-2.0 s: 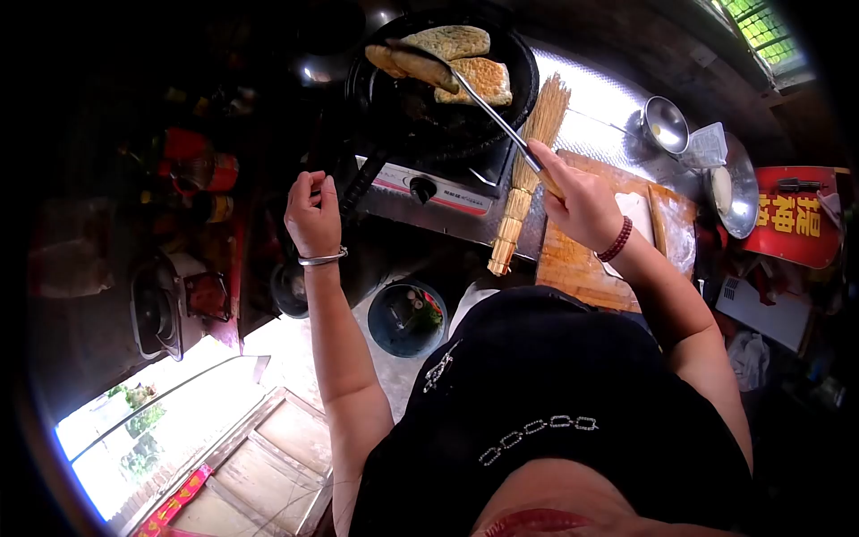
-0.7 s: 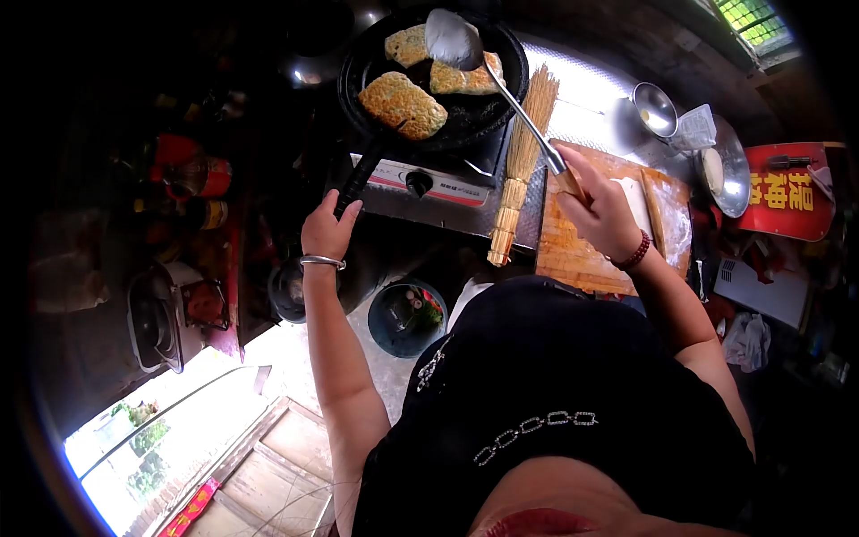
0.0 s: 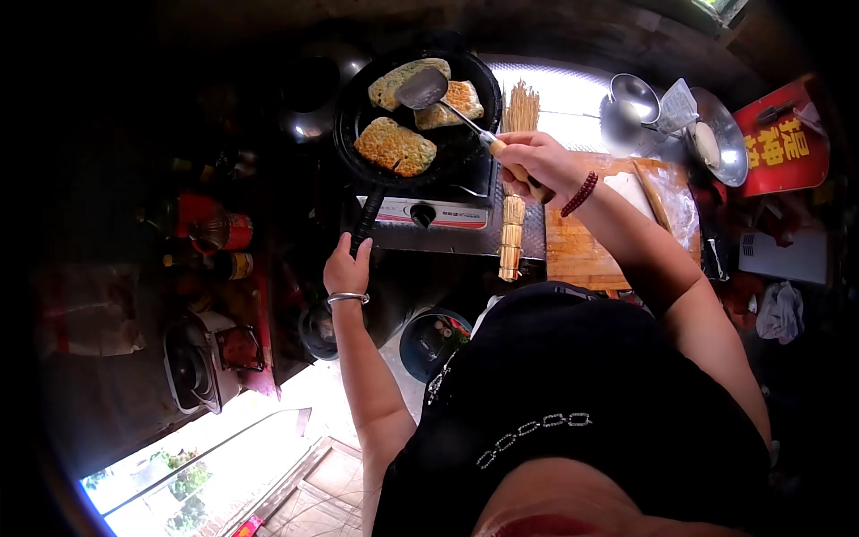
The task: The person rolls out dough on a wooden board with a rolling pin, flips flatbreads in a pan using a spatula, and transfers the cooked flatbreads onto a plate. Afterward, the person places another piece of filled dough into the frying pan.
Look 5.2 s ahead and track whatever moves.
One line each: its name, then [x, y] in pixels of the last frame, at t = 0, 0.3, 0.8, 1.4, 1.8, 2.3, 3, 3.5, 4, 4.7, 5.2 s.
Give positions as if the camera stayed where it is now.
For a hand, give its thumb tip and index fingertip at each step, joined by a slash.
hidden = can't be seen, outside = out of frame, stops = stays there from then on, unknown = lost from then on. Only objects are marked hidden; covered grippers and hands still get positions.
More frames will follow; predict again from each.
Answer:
metal spatula with wooden handle: [470, 124] [471, 119] [489, 130] [455, 143] [414, 172] stops
wooden rolling pin: [652, 197] [652, 197] [652, 197] [652, 197] [652, 197] [652, 197] [652, 197] [652, 197] [655, 217] [623, 213] [667, 211]
round white dough sheet: [627, 199] [627, 199] [627, 199] [627, 199] [627, 199] [627, 199] [627, 199] [627, 199] [627, 199] [629, 219] [626, 228]
left hand: [367, 239]/[346, 233] [371, 239]/[345, 234] [375, 242]/[352, 238] [372, 244]/[351, 242] [337, 258]/[353, 263] [390, 283]/[390, 285] [508, 304]/[495, 295] [518, 321]/[504, 314] [563, 270]/[559, 263] [613, 210]/[613, 182] [631, 217]/[636, 217]
right hand: [498, 152]/[498, 160] [499, 147]/[497, 154] [527, 172]/[509, 164] [484, 185]/[475, 181] [425, 251]/[431, 205] [546, 244]/[540, 233] [652, 298]/[645, 296] [665, 299]/[658, 297] [684, 265]/[685, 254] [664, 237]/[664, 223] [680, 244]/[681, 237]

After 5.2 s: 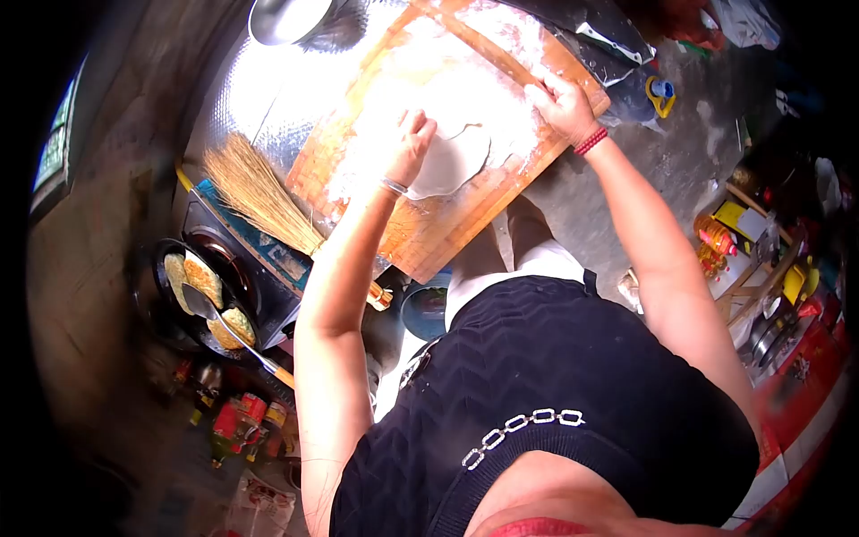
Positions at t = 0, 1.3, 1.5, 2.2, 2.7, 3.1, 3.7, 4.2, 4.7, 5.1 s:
wooden rolling pin: [483, 46] [522, 49] [447, 107] [431, 73] [401, 11] [454, 117] [470, 144] [428, 139] [434, 154] [425, 175]
round white dough sheet: [436, 145] [440, 136] [435, 135] [426, 128] [415, 115] [421, 116] [421, 136] [426, 135] [433, 111] [452, 132]
left hand: [424, 134]/[430, 128] [499, 102]/[474, 73] [416, 122]/[381, 98] [390, 88]/[352, 74] [324, 64]/[313, 69] [414, 127]/[380, 119] [386, 215]/[366, 206] [386, 160]/[367, 161] [452, 162]/[445, 142] [409, 228]/[402, 214]
right hand: [530, 88]/[525, 74] [538, 82]/[534, 68] [491, 111]/[484, 88] [445, 58]/[435, 15] [468, 20]/outside [504, 100]/[491, 82] [529, 163]/[517, 140] [492, 190]/[483, 163] [487, 199]/[465, 178] [496, 215]/[485, 189]

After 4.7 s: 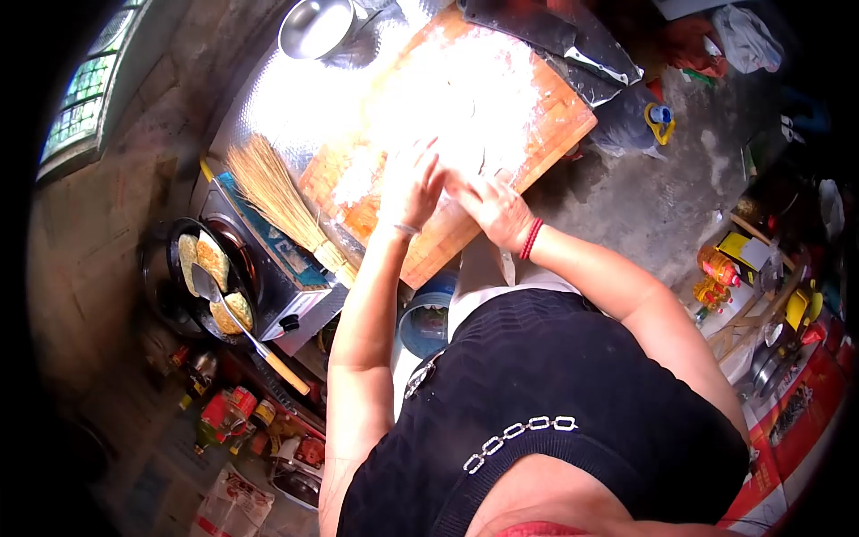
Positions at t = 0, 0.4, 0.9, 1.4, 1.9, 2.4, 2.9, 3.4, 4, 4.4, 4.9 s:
wooden rolling pin: [432, 166] [428, 189] [645, 241] [731, 346] [719, 383] [731, 378] [737, 380] [736, 385] [760, 360] [755, 313] [721, 255]
round white dough sheet: [429, 125] [439, 151] stops
left hand: [444, 171]/[438, 152] [404, 232]/[398, 218] [421, 214]/[415, 197] [632, 214]/[631, 207] [748, 260]/[748, 254] [778, 328]/[780, 325] [765, 328]/[765, 325] [775, 328]/[775, 327] [777, 285]/[778, 284] [666, 258]/[662, 245] [392, 163]/[379, 153]
right hand: [476, 206]/[455, 186] [483, 222]/[473, 197] [630, 294]/[634, 296] [702, 370]/[698, 374] [702, 390]/[695, 392] [721, 387]/[715, 390] [729, 390]/[724, 392] [728, 390]/[723, 393] [747, 370]/[743, 374] [735, 341]/[733, 347] [695, 298]/[699, 309]

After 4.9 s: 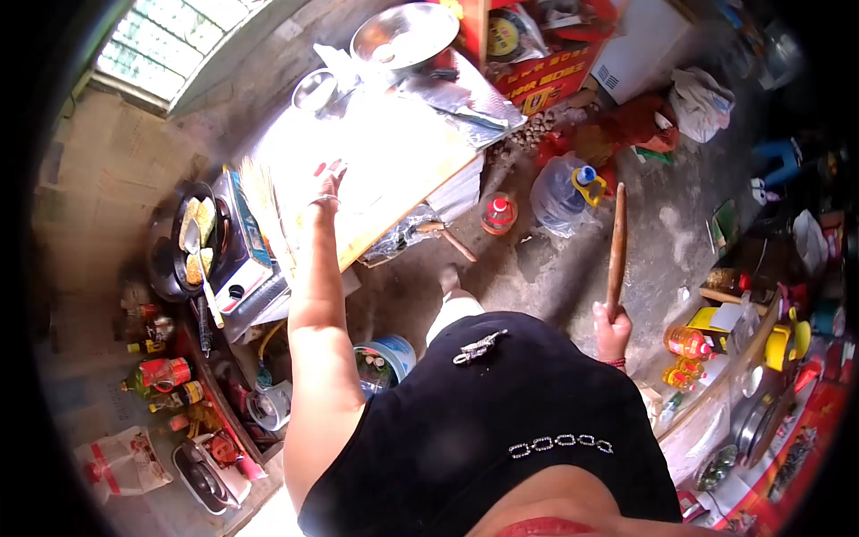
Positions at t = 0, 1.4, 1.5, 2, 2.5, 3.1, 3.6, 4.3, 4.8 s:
wooden rolling pin: [617, 252] [475, 152] [469, 158] [467, 147] [420, 144] [350, 174] [354, 204] [369, 174] [380, 159]
round white dough sheet: [336, 181] [364, 168] [364, 167] [360, 172] [357, 176] [350, 158] [353, 180] [371, 162] [385, 151]
left hand: [327, 173]/[324, 169] [404, 141]/[388, 139] [400, 160]/[384, 159] [400, 140]/[385, 139] [342, 206]/[327, 203] [322, 167]/[314, 162] [350, 220]/[353, 209] [375, 171]/[366, 161] [381, 149]/[373, 137]
right hand: [597, 305]/[605, 317] [496, 186]/[507, 188] [494, 189]/[505, 190] [491, 176]/[501, 179] [453, 158]/[458, 156] [391, 183]/[384, 172] [391, 203]/[377, 193] [406, 168]/[401, 158] [420, 162]/[416, 151]

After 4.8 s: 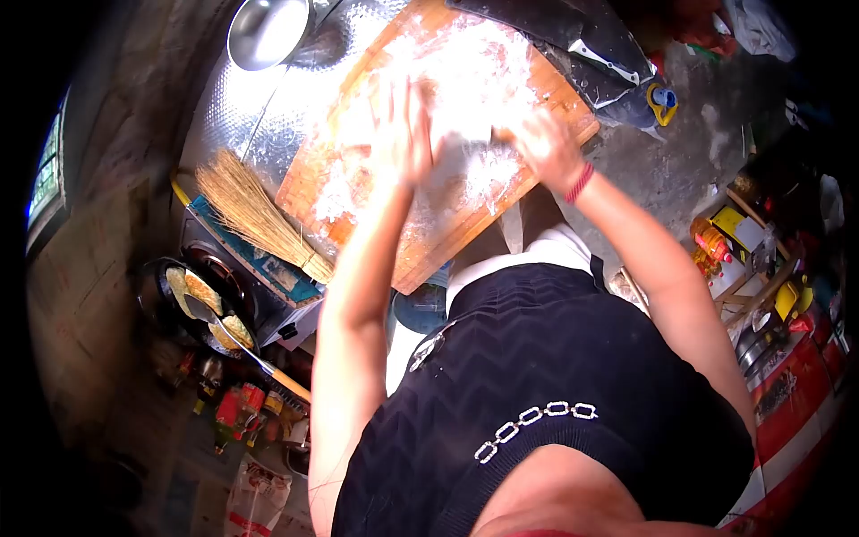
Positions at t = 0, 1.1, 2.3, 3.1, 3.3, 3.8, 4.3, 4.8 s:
wooden rolling pin: [447, 134] [402, 236] [427, 196] [396, 155] [400, 151] [406, 137] [416, 95] [404, 205]
round white dough sheet: [450, 114] [395, 160] [394, 168] [397, 151] [399, 148] [396, 116] [399, 79] [396, 134]
left hand: [444, 115]/[419, 90] [429, 269]/[410, 260] [419, 216]/[418, 205] [403, 102]/[370, 98] [429, 133]/[398, 124] [450, 120]/[420, 108] [593, 37]/outside [441, 236]/[417, 220]
right hand: [519, 138]/[510, 119] [466, 238]/[442, 222] [481, 162]/[464, 157] [479, 122]/[463, 111] [494, 141]/[479, 130] [511, 135]/[494, 122] [514, 114]/[508, 97] [487, 223]/[471, 217]

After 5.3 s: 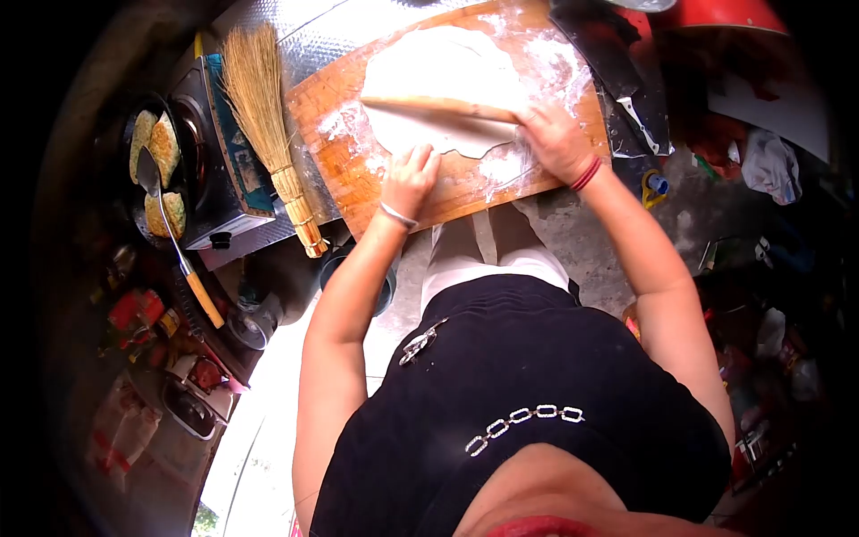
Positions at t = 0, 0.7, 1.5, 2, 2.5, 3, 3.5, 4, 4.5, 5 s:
wooden rolling pin: [447, 107] [452, 107] [452, 171] [446, 164] [455, 177] [470, 81] [387, 182] [483, 90] [426, 174] [398, 167]
round white dough sheet: [442, 91] [444, 91] [442, 133] [442, 151] [457, 152] [464, 54] [429, 101] [433, 101] [430, 100] [417, 104]
left hand: [429, 164]/[432, 160] [425, 156]/[427, 152] [448, 199]/[434, 174] [463, 201]/[444, 178] [462, 189]/[447, 158] [574, 97]/[565, 56] [402, 233]/[385, 215] [479, 57]/[453, 25] [409, 218]/[395, 192] [414, 186]/[399, 157]
right hand: [526, 126]/[520, 114] [532, 108]/[521, 89] [524, 172]/[519, 156] [533, 188]/[528, 179] [540, 198]/[537, 184] [543, 152]/[535, 135] [446, 195]/[439, 181] [524, 103]/[549, 68] [495, 201]/[480, 175] [464, 201]/[452, 177]

